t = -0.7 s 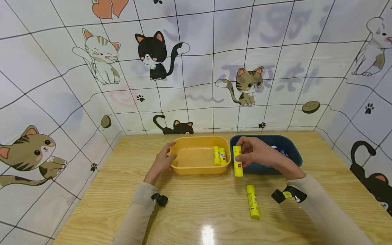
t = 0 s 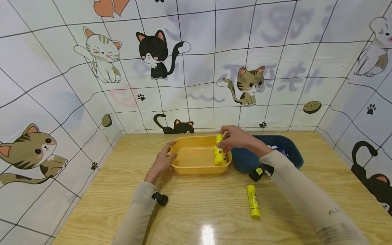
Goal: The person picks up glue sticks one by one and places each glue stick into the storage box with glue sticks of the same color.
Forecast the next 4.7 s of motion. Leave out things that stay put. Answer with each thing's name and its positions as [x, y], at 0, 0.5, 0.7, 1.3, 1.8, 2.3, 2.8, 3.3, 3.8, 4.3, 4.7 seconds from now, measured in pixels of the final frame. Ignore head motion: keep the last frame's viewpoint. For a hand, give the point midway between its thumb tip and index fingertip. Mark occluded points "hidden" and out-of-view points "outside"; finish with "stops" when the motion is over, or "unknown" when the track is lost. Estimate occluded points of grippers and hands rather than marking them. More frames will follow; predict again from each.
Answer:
yellow glue stick: [219, 149] [210, 149] [209, 152] [211, 154] stops
right hand: [220, 142] [211, 143] [209, 144] [211, 146] [211, 149] [212, 151] [217, 145] [235, 154] [246, 174] [249, 181] [250, 183]

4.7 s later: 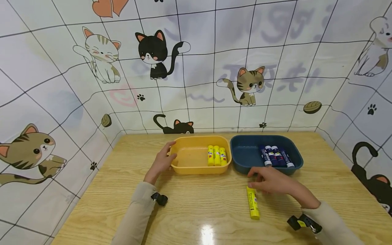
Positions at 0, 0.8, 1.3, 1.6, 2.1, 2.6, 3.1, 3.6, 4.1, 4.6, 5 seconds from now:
yellow glue stick: [253, 202] [253, 202] [255, 202] [255, 202] [254, 199] [251, 192] [248, 186] [236, 171] [219, 153] [206, 147] [203, 152]
right hand: [250, 183] [251, 192] [254, 195] [253, 195] [253, 192] [249, 185] [247, 178] [236, 163] [219, 146] [207, 141] [204, 146]

